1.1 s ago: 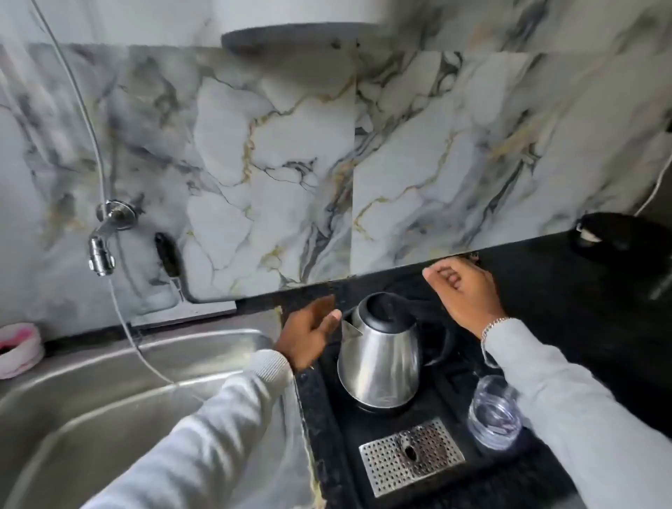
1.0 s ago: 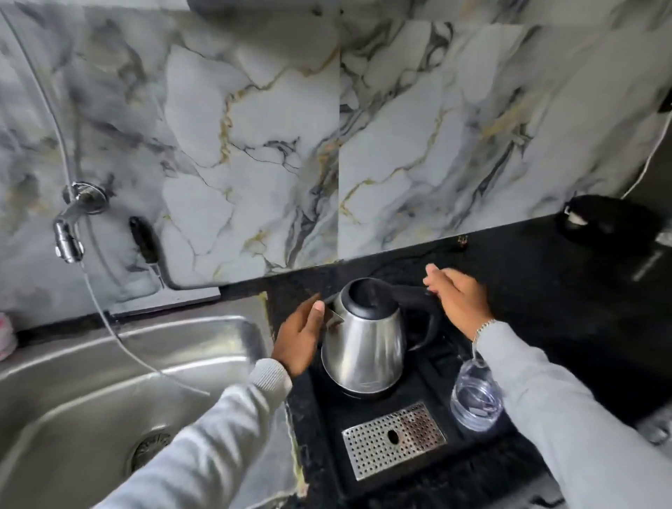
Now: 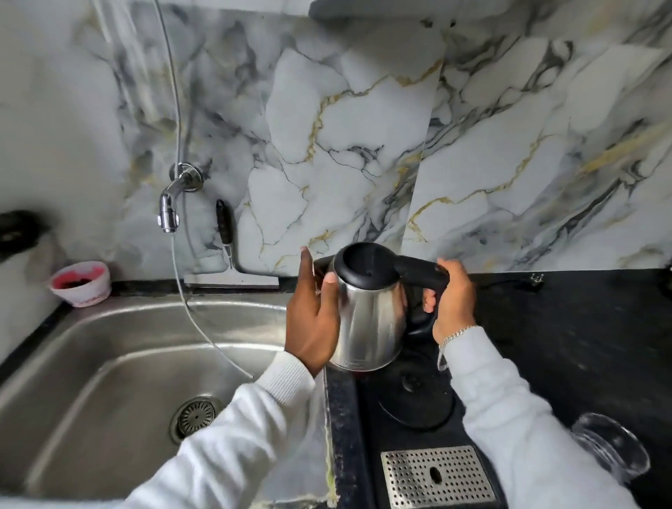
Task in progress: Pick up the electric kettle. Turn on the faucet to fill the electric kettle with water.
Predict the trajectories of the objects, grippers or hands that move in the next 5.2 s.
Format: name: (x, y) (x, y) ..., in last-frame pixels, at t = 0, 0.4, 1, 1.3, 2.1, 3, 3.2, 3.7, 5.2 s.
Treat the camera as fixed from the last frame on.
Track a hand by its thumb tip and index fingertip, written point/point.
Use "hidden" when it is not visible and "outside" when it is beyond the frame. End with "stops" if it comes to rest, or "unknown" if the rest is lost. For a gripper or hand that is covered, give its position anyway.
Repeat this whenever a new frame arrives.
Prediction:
stainless steel electric kettle with black handle: (368, 312) (250, 325) (188, 326) (188, 308) (193, 317) (181, 306) (172, 297) (165, 296) (193, 313)
left hand: (331, 272)/(319, 251) (243, 287)/(236, 272) (163, 246)/(173, 202) (155, 248)/(171, 220) (165, 276)/(155, 263) (189, 219)/(162, 206) (150, 222)/(164, 218) (161, 221)/(163, 222) (167, 282)/(170, 254)
right hand: (438, 260)/(433, 282) (299, 271)/(293, 287) (251, 282)/(243, 302) (250, 274)/(241, 291) (238, 282)/(236, 301) (236, 278)/(228, 290) (232, 270)/(222, 282) (225, 266)/(216, 277) (255, 270)/(250, 283)

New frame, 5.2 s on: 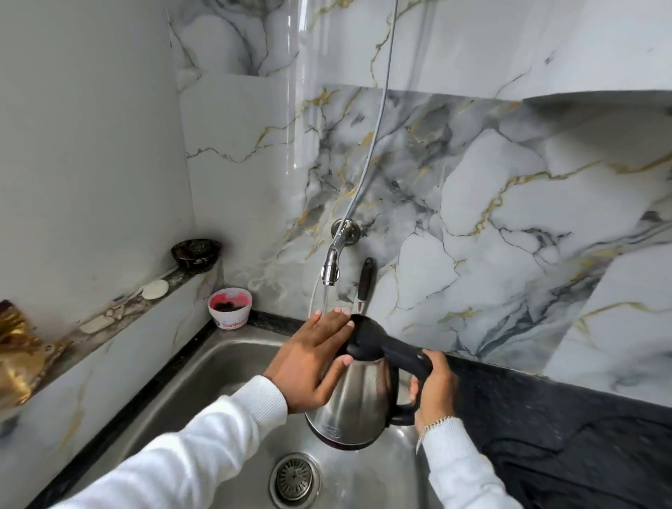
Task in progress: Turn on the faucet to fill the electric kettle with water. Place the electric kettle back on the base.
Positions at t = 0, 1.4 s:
stainless steel electric kettle with black handle: (355, 388) outside
left hand: (348, 354)/(351, 322) outside
right hand: (422, 354)/(412, 367) outside

